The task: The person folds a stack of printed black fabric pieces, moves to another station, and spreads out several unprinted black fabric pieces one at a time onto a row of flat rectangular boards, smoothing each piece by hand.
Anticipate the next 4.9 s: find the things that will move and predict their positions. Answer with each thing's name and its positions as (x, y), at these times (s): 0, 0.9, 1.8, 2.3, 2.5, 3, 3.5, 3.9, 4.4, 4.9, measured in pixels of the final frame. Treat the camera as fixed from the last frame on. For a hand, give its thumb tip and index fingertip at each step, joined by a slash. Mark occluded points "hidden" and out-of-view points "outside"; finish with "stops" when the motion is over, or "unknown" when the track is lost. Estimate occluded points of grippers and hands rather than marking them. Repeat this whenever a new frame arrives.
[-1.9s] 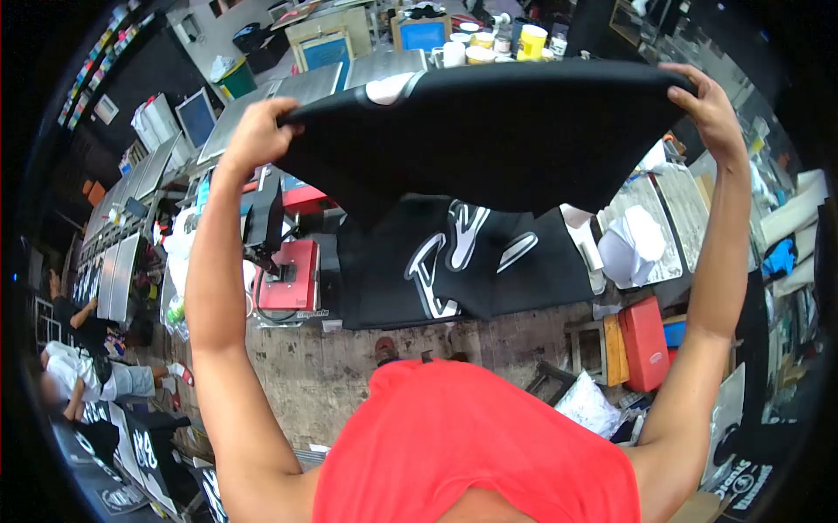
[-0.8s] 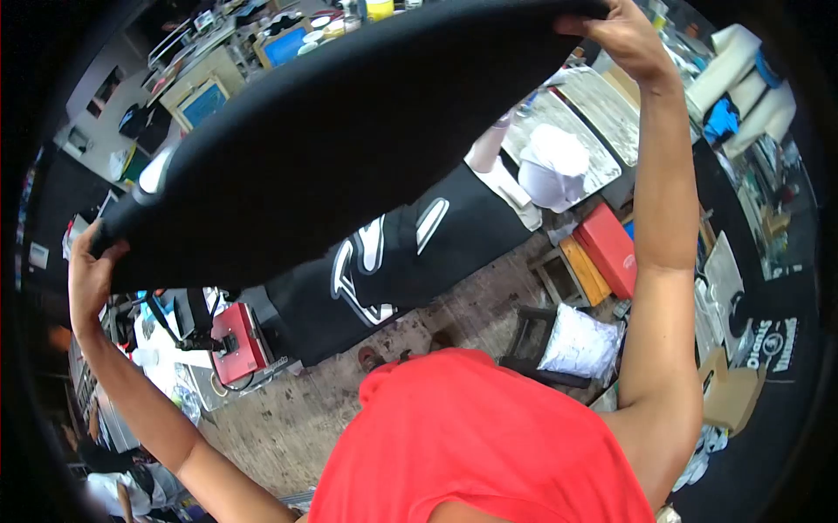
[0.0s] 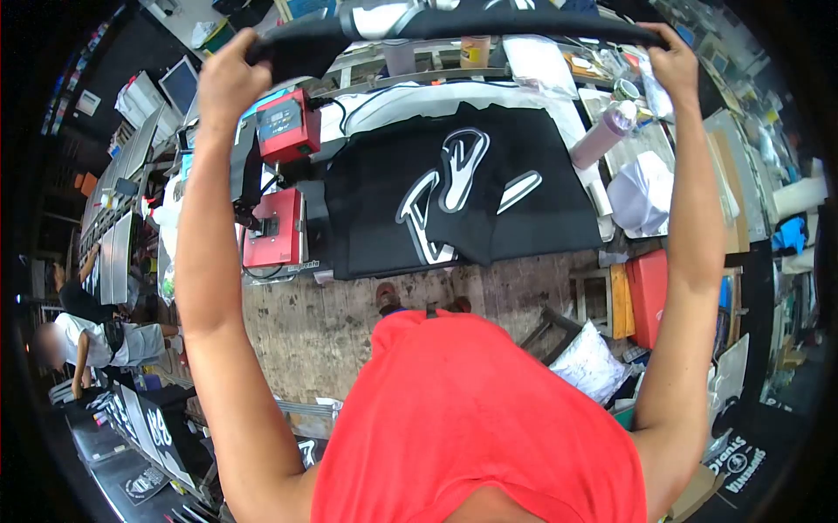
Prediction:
stack of black fabric with white printed lettering: (452, 24) (462, 164) (423, 176) (430, 179) (426, 179) (449, 166) (436, 177) (439, 172) (469, 171) (473, 174)
left hand: (263, 53)/(258, 35) (436, 191)/(385, 116) (289, 105)/(290, 82) (294, 101)/(300, 81) (299, 100)/(304, 84) (345, 113)/(351, 101) (297, 108)/(313, 90) (301, 107)/(315, 86) (290, 135)/(333, 98) (321, 119)/(338, 98)
right hand: (654, 45)/(640, 23) (500, 91)/(478, 66) (589, 214)/(577, 185) (573, 213)/(573, 213) (551, 191)/(552, 182) (359, 147)/(359, 96) (587, 236)/(590, 246) (592, 205)/(594, 210) (317, 138)/(329, 116) (347, 121)/(340, 100)

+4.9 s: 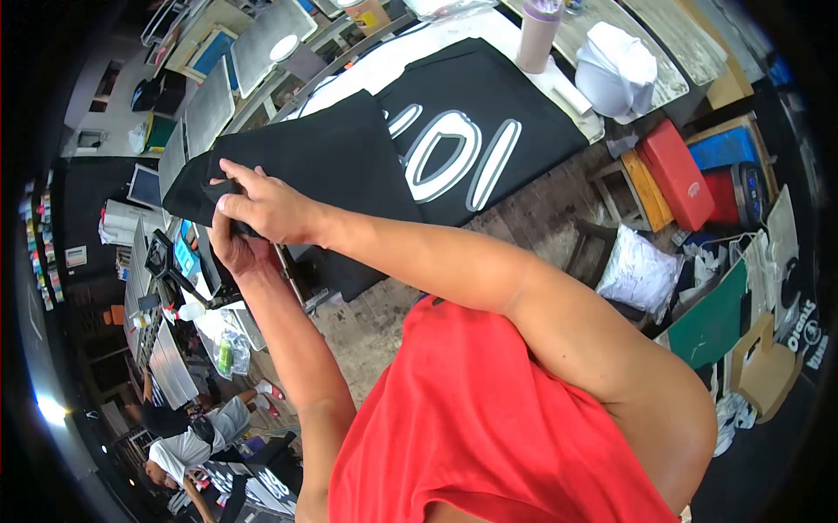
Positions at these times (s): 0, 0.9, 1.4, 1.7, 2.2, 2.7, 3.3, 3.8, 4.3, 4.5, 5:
stack of black fabric with white printed lettering: (390, 160) (388, 167) (390, 168) (392, 158) (390, 157) (387, 164) (387, 168) (394, 157) (431, 151) (428, 153) (415, 164)
left hand: (218, 207)/(223, 176) (216, 199)/(227, 171) (217, 198)/(226, 170) (221, 202)/(236, 180) (272, 185)/(235, 159) (262, 188)/(219, 165) (253, 190)/(214, 166) (248, 192)/(223, 170) (435, 64)/(428, 35) (323, 75)/(328, 61) (344, 255)/(328, 243)
right hand: (227, 205)/(220, 182) (557, 147)/(582, 152) (513, 105)/(524, 99) (264, 215)/(247, 183) (249, 191)/(264, 134) (452, 126)/(465, 107) (537, 121)/(548, 113) (297, 221)/(262, 191) (561, 130)/(553, 121) (583, 138)/(566, 133) (561, 131)/(570, 117)

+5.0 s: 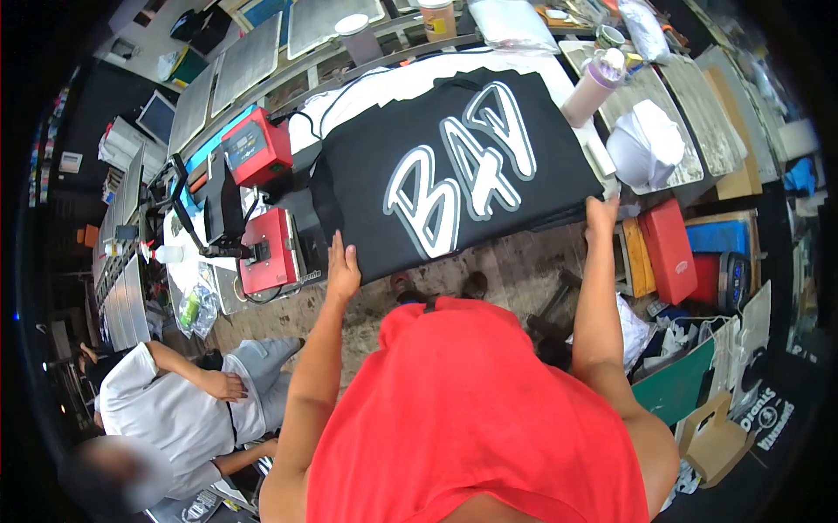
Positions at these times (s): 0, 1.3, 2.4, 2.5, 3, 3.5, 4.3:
stack of black fabric with white printed lettering: (456, 177) (365, 196) (365, 196) hidden hidden hidden hidden
left hand: (354, 243)/(340, 226) (282, 347)/(285, 347) (221, 360)/(223, 361) (217, 362)/(220, 362) (181, 354)/(186, 351) (153, 304)/(159, 302) (139, 153)/(142, 150)
right hand: (588, 186)/(598, 176) (457, 62)/(446, 45) (167, 290)/(170, 287) (162, 293)/(164, 289) (163, 297)/(164, 288) (160, 289)/(166, 286) (154, 156)/(156, 155)

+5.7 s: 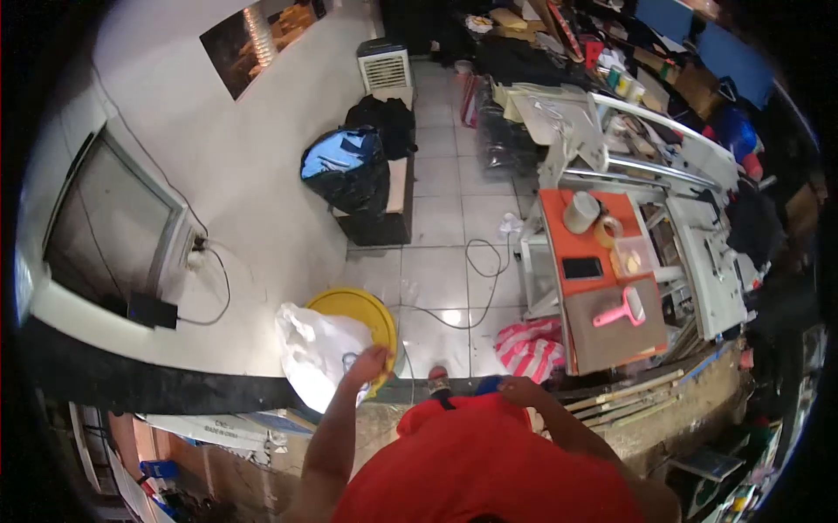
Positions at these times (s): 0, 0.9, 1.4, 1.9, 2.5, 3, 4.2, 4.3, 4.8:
bundle of plain black fabric: (524, 65) (524, 65) (514, 66) (488, 62) (516, 92) hidden (379, 376) (393, 410) outside
plain black fabric piece: hidden hidden (489, 44) (489, 44) (519, 70) (515, 24) (572, 427) (587, 473) outside
left hand: (390, 364)/(390, 359) (388, 246)/(391, 245) (455, 73)/(456, 76) (473, 51)/(480, 58) (485, 48)/(484, 52) (499, 0)/outside (640, 450)/(633, 460) (633, 486)/(618, 506) outside
right hand: (501, 389)/(499, 385) (514, 71)/(523, 80) (517, 52)/(526, 49) (495, 43)/(504, 46) (526, 63)/(535, 74) unknown

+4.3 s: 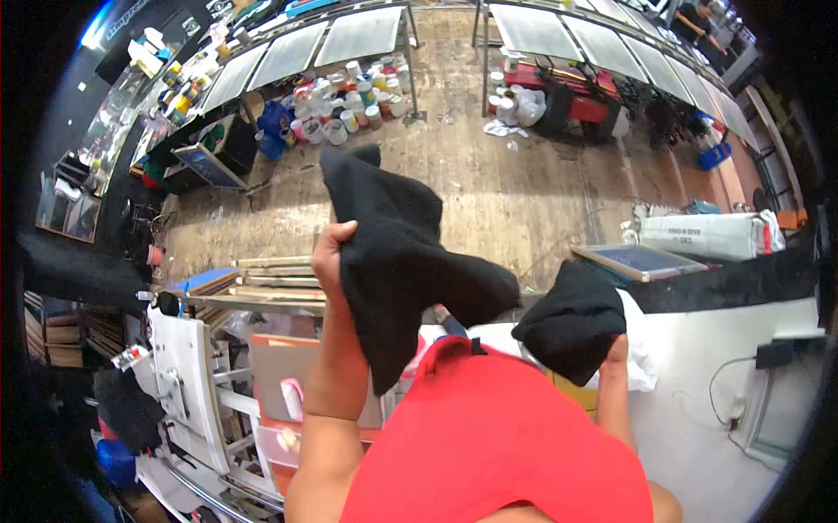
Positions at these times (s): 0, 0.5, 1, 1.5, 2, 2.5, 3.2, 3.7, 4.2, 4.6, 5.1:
bundle of plain black fabric: (574, 320) (406, 7) (383, 23) stops
plain black fabric piece: (399, 255) (294, 129) (300, 69) (330, 38) (341, 41) (344, 35) (320, 29) (303, 24) (303, 27) (309, 28) (299, 22)
left hand: (344, 225)/(362, 196) (275, 104)/(282, 93) (268, 31)/(269, 29) (310, 22)/(309, 21) (352, 36)/(349, 35) (346, 27)/(346, 29) (319, 19)/(323, 19) (294, 17)/(295, 19) (295, 22)/(296, 25) (302, 25)/(302, 28) (256, 28)/(257, 30)
right hand: (617, 314)/(605, 298) (441, 3)/outside (356, 55)/(351, 70) (370, 22)/(369, 23) (369, 35)/(373, 39) (360, 27)/(363, 28) (323, 18)/(323, 19) (301, 15)/(302, 16) (296, 22)/(297, 23) (303, 23)/(304, 24) outside

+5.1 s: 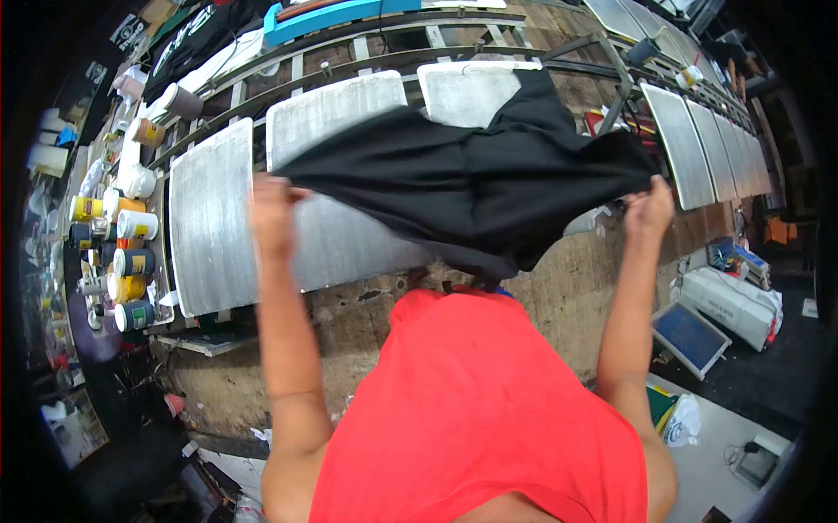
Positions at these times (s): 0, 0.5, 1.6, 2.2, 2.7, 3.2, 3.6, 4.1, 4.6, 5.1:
bundle of plain black fabric: (534, 105) (534, 105) (534, 105) (524, 152) (582, 121) (623, 164) (496, 152) (464, 189) (496, 193) (507, 190)
plain black fabric piece: (478, 190) (328, 227) (245, 241) (382, 176) stops
plain black fabric piece: hidden (171, 192) (191, 240) (249, 225) stops
right hand: (653, 169)/(649, 170) (730, 18)/(723, 9) (246, 49)/(235, 46) (535, 209)/(563, 202) (671, 89)/(656, 78) (803, 180)/(790, 157) (544, 183)/(569, 166) (581, 181)/(585, 177) (459, 202)/(458, 199) (472, 207)/(474, 212)

